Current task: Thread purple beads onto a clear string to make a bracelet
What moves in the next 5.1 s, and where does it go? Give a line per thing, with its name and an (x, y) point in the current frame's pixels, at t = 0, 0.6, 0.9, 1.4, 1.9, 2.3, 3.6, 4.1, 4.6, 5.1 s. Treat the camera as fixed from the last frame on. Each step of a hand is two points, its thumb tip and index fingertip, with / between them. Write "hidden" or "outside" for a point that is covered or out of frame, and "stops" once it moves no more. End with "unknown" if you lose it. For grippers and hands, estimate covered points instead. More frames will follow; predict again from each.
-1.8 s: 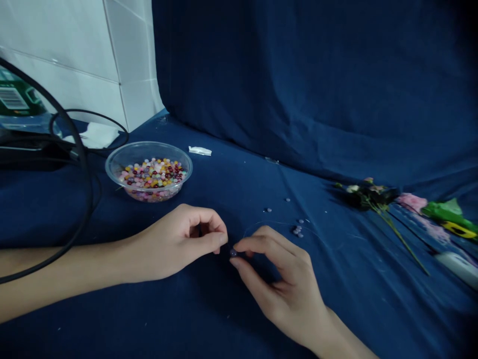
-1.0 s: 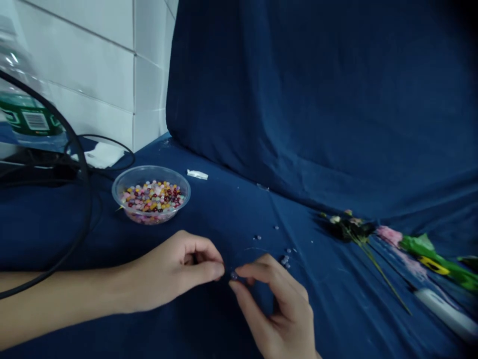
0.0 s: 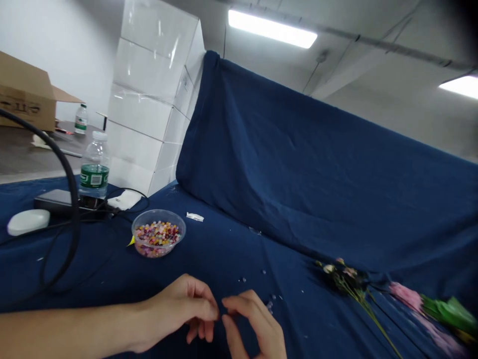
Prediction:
purple bead: hidden hidden (211, 345) (209, 349) (208, 353) hidden (213, 304) (212, 304) (213, 303) (214, 308)
left hand: (216, 314)/(216, 321) (219, 329)/(209, 347) (216, 345)/outside (214, 347)/outside outside (210, 357)/outside (216, 304)/(221, 302) (216, 304)/(221, 305) (216, 302)/(223, 304) (216, 306)/(223, 309)
right hand: (231, 314)/(220, 307) (231, 327)/(221, 299) (216, 344)/(198, 330) (225, 330)/(214, 336) (216, 350)/(200, 342) (217, 346)/(205, 348) (221, 317)/(210, 318) (221, 316)/(213, 317) (218, 316)/(213, 324) (214, 315)/(209, 324)

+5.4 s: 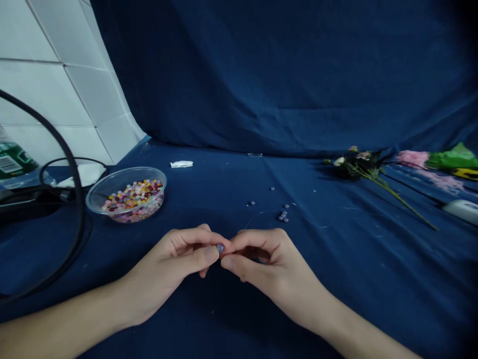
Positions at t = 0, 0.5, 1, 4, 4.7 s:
clear string: (252, 217) (252, 218) hidden (263, 217) (264, 216)
right hand: (221, 258)/(214, 265) (216, 264)/(216, 267) (241, 223)/(238, 232) (230, 257)/(217, 270) (232, 253)/(224, 267)

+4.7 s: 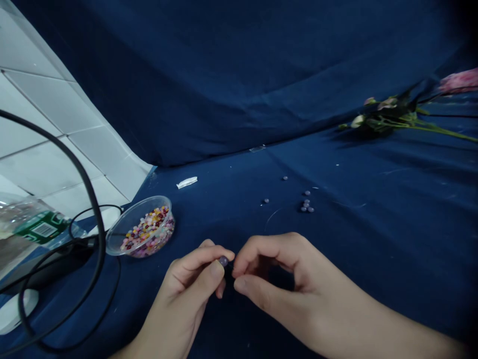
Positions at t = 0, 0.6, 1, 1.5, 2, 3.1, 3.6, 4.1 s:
clear string: (270, 217) (269, 218) (260, 233) (248, 251) (234, 272) hidden hidden hidden
left hand: (225, 262)/(226, 253) (223, 263)/(224, 254) (222, 261)/(225, 252) (223, 261)/(224, 254) (221, 259)/(225, 258) (222, 258)/(238, 261) (219, 263)/(235, 262) (219, 263)/(234, 271)
right hand: (243, 271)/(237, 292) (243, 279)/(237, 289) (243, 279)/(233, 291) (247, 272)/(233, 297) (257, 272)/(244, 298) (230, 271)/(230, 280) (219, 280)/(226, 287) (221, 287)/(231, 291)

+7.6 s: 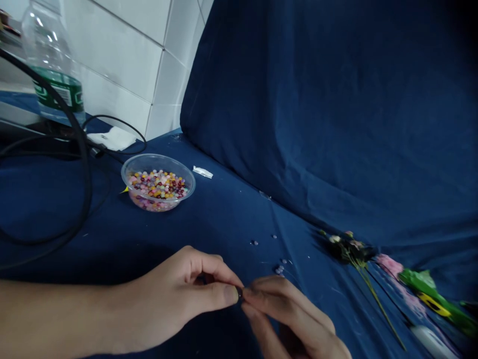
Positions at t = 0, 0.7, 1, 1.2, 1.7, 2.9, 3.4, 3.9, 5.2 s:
purple bead: (239, 294) (239, 300) (239, 299) (236, 280) (233, 266) (230, 266) (231, 281) (233, 296) (233, 307)
clear string: hidden hidden hidden hidden (232, 289) (241, 280) (246, 277) hidden hidden
left hand: (245, 291)/(255, 303) (250, 299)/(256, 310) (247, 297)/(256, 309) (243, 279)/(243, 287) (239, 264)/(239, 270) (235, 263)/(238, 273) (231, 275)/(239, 285) (233, 292)/(240, 306) (234, 304)/(238, 318)

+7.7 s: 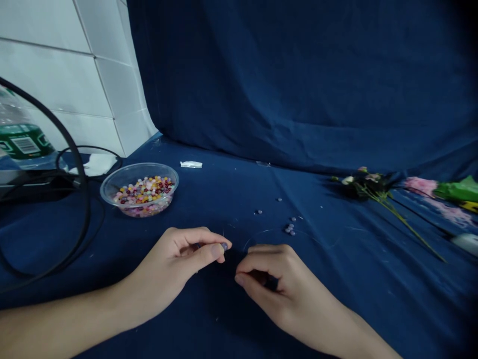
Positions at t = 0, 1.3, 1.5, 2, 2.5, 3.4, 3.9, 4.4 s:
purple bead: (224, 246) (232, 275) (232, 272) (231, 271) (232, 271) (232, 271) (229, 262) (230, 264)
left hand: (225, 244)/(235, 243) (231, 272)/(242, 282) (231, 268)/(242, 278) (231, 267)/(244, 271) (230, 267)/(242, 274) (231, 267)/(244, 272) (228, 261)/(241, 261) (228, 260)/(241, 261)
right hand: (241, 273)/(243, 296) (257, 241)/(246, 236) (249, 264)/(239, 251) (258, 251)/(244, 257) (244, 257)/(236, 259) (242, 258)/(240, 270) (234, 267)/(231, 281) (228, 267)/(228, 283)

